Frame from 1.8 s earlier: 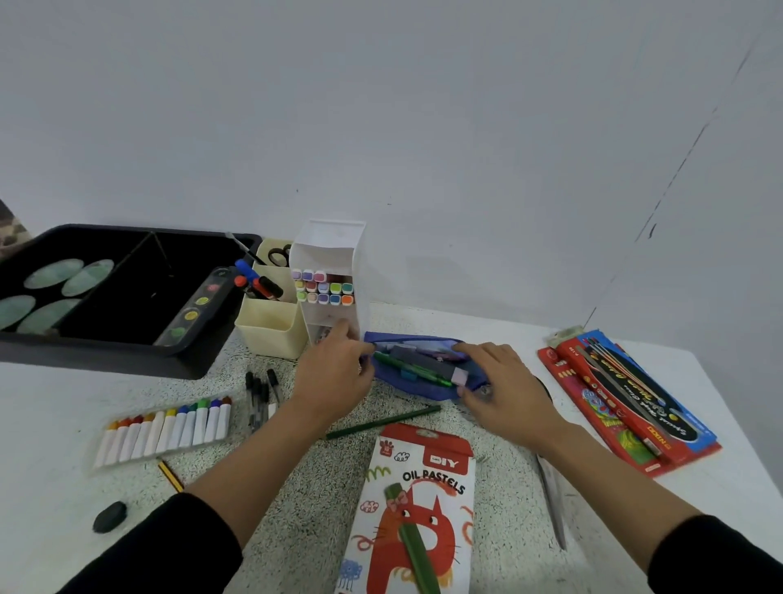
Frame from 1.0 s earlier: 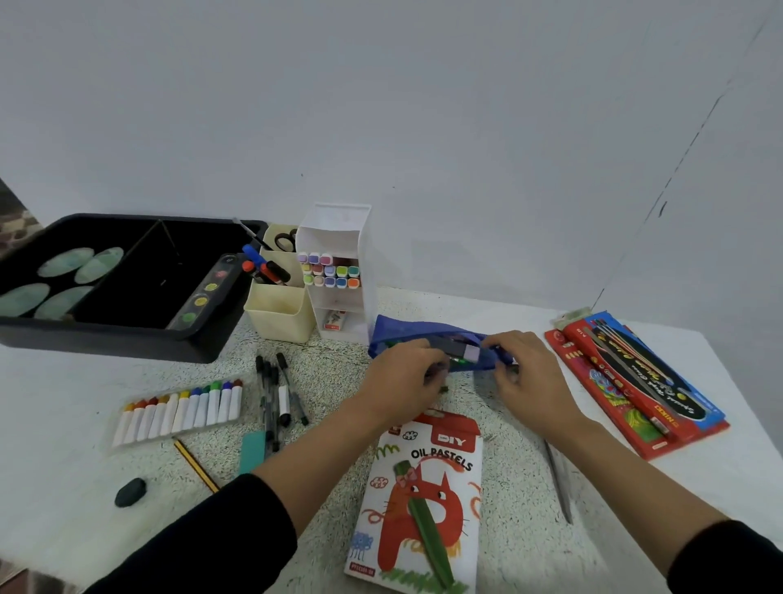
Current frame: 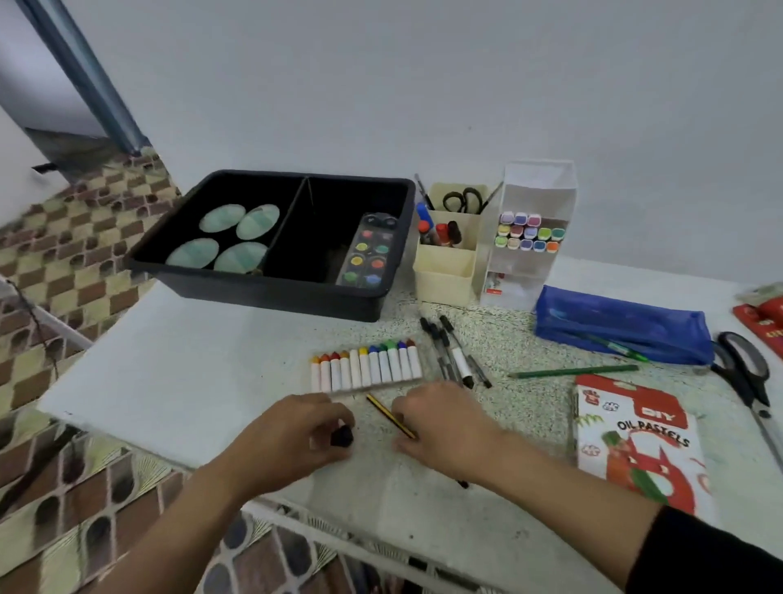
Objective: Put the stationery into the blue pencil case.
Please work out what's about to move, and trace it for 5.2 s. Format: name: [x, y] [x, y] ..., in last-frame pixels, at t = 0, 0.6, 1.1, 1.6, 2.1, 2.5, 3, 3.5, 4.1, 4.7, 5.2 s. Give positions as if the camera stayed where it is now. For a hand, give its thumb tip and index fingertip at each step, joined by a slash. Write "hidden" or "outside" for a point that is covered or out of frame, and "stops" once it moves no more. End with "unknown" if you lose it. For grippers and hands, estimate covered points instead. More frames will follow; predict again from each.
blue pencil case: [621, 327] [621, 327] [633, 315] [624, 302] [629, 318] [613, 316] [644, 324] [671, 340] [628, 321] [624, 314] [629, 321]
yellow and black striped pencil: [410, 434] [568, 335] [624, 343] [613, 314] [622, 319] [635, 319] [649, 320] hidden hidden hidden hidden
black oval eraser: [341, 436] [514, 347] hidden hidden hidden hidden hidden hidden hidden hidden hidden
left hand: [352, 454]/[358, 432] [513, 359]/[524, 340] [581, 342]/[584, 327] [580, 313]/[579, 305] [580, 307]/[615, 277] [543, 291]/[592, 287] [636, 342]/[622, 312] [696, 323]/[672, 323] [732, 333]/[698, 327] [700, 324]/[693, 326] [717, 326]/[704, 318]
right hand: [391, 430]/[405, 419] [575, 348]/[576, 352] [644, 366]/[658, 367] [632, 337]/[641, 340] [648, 324]/[633, 329] [679, 325]/[655, 331] [715, 328]/[676, 325] [730, 343]/[704, 337] [712, 346]/[693, 327] [707, 328]/[708, 320] [709, 341]/[716, 334]

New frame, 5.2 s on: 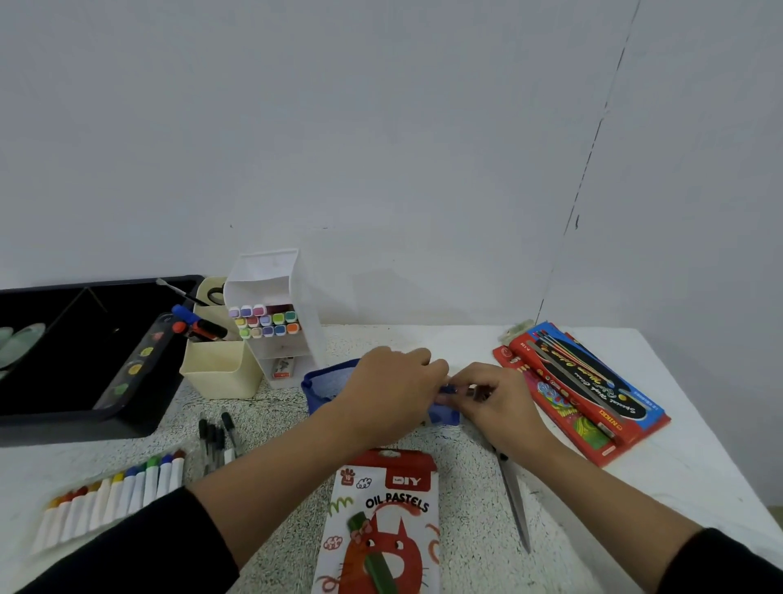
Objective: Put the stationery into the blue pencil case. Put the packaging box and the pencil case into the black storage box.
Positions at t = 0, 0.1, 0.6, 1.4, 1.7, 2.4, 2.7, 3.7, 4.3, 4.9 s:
blue pencil case: [373, 389] [375, 390] [420, 369] [388, 400] stops
pen with black cap: hidden hidden hidden hidden hidden hidden hidden [207, 361] [196, 366] [186, 366]
pen with black cap: hidden hidden hidden hidden hidden hidden hidden [234, 426] [171, 347] [177, 367]
left hand: [434, 382]/[426, 376] [443, 376]/[424, 393] [335, 337]/[323, 366] [287, 417]/[296, 426] [184, 454]/[196, 447] [132, 503]/[172, 456] [183, 453]/[209, 433] [204, 425]/[206, 416] [177, 357]/[168, 350] [203, 437]/[207, 434]
right hand: [438, 396]/[441, 389] [440, 399]/[443, 393] [485, 355]/[490, 353] [374, 435]/[365, 431] [296, 466]/[298, 456] [183, 482]/[203, 467] [236, 460]/[225, 457] [219, 373]/[207, 362] [193, 347]/[194, 365] [241, 425]/[246, 421]

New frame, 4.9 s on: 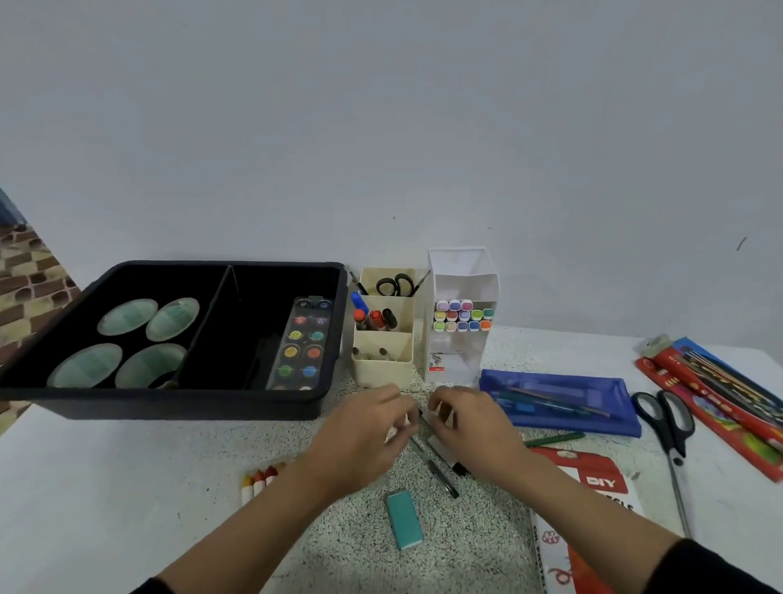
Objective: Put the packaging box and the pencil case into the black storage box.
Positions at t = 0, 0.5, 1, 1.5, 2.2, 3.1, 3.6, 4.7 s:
white paint tube with black cap: [445, 454] [445, 454] [445, 454] [445, 454] [445, 454] [512, 426] [719, 450] [649, 459]
pen with black cap: [433, 467] [423, 438] [355, 354] [365, 343] hidden [365, 352] stops
pen with black cap: [434, 426] [439, 404] [441, 371] [403, 347] hidden hidden hidden hidden
left hand: [413, 425]/[416, 423] [416, 432]/[413, 431] [370, 362]/[374, 359] [377, 343]/[369, 335] [392, 379]/[403, 354] [471, 433]/[479, 433] [629, 477]/[614, 459] [541, 416]/[540, 404]
right hand: [427, 416]/[429, 412] [447, 417]/[439, 404] [433, 376]/[420, 364] [403, 342]/[396, 335] [431, 382]/[424, 363] [506, 435]/[500, 436] [712, 444]/[703, 460] [596, 424]/[587, 426]

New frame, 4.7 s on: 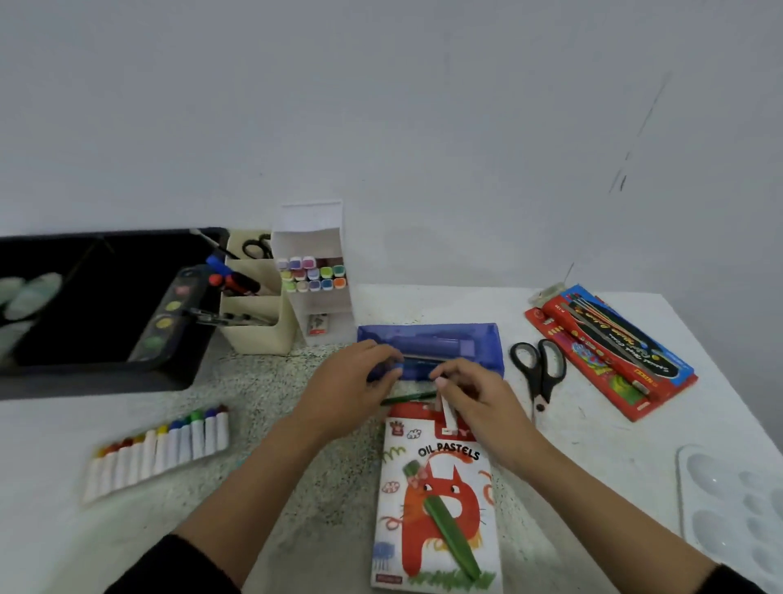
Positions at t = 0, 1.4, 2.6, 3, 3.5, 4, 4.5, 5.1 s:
tray of white paint tubes: [158, 452] [223, 429] [286, 411] [287, 413] [278, 416] [254, 403] [241, 407] [231, 415]
white paint tube with black cap: [447, 407] [269, 417] hidden hidden hidden hidden hidden hidden
blue and red water colour box: [618, 339] [618, 339] [616, 337] [572, 324] [406, 405] [428, 403] [377, 401] [358, 402]
left hand: [397, 371]/[401, 360] [259, 436]/[269, 394] [372, 396]/[373, 374] [350, 403]/[358, 377] [321, 444]/[327, 364] [275, 434]/[283, 363] [262, 437]/[275, 363] [248, 450]/[271, 375]
right hand: [439, 376]/[431, 378] [265, 415]/[278, 408] [560, 334]/[594, 309] [535, 326]/[570, 302] [363, 439]/[362, 356] [367, 437]/[379, 357] [334, 440]/[331, 363] [311, 439]/[309, 364]

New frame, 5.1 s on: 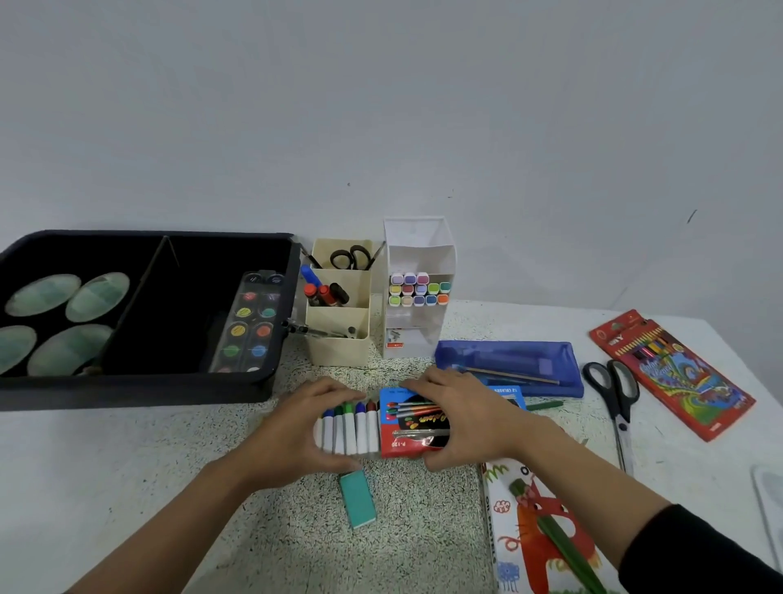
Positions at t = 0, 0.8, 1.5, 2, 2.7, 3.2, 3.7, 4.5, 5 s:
tray of white paint tubes: [330, 430] [299, 434] [262, 451] [223, 461] [225, 466] hidden hidden hidden hidden
blue and red water colour box: [451, 419] [404, 419] [356, 431] [308, 446] [274, 468] [276, 462] [277, 460] [262, 459] [264, 462]
left hand: [365, 468]/[368, 390] [331, 458]/[332, 396] [286, 484]/[272, 415] [254, 499]/[238, 411] [205, 469]/[222, 443] [233, 454]/[236, 422] [253, 450]/[262, 437] [218, 440]/[228, 427] [212, 445]/[229, 432]
right hand: [416, 457]/[401, 379] [372, 459]/[356, 384] [334, 476]/[316, 398] [288, 493]/[266, 414] [254, 501]/[252, 415] [253, 490]/[253, 411] [301, 455]/[341, 404] [302, 447]/[330, 402] [310, 446]/[331, 407]

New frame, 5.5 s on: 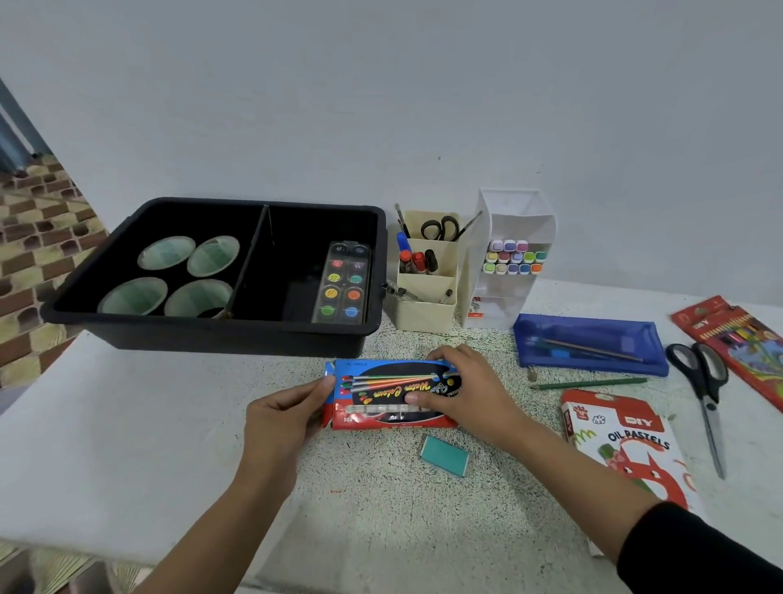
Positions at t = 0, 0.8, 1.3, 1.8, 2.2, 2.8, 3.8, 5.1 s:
blue and red water colour box: [396, 394] [402, 391] [400, 390] [402, 377] [345, 344] [295, 244] [287, 281] [384, 278]
green pencil: [589, 383] [589, 383] [589, 383] [589, 383] [589, 383] [589, 383] [589, 383] [619, 380]
left hand: [329, 382]/[328, 375] [336, 393]/[334, 376] [331, 398]/[334, 384] [340, 374]/[337, 359] [309, 330]/[316, 303] [278, 245]/[265, 240] [291, 296]/[280, 297] [609, 378]/[598, 375]
right hand: [407, 396]/[425, 362] [408, 392]/[426, 361] [410, 392]/[426, 362] [412, 380]/[430, 352] [363, 341]/[375, 292] [298, 260]/[308, 220] [318, 294]/[321, 295] [721, 345]/[729, 329]

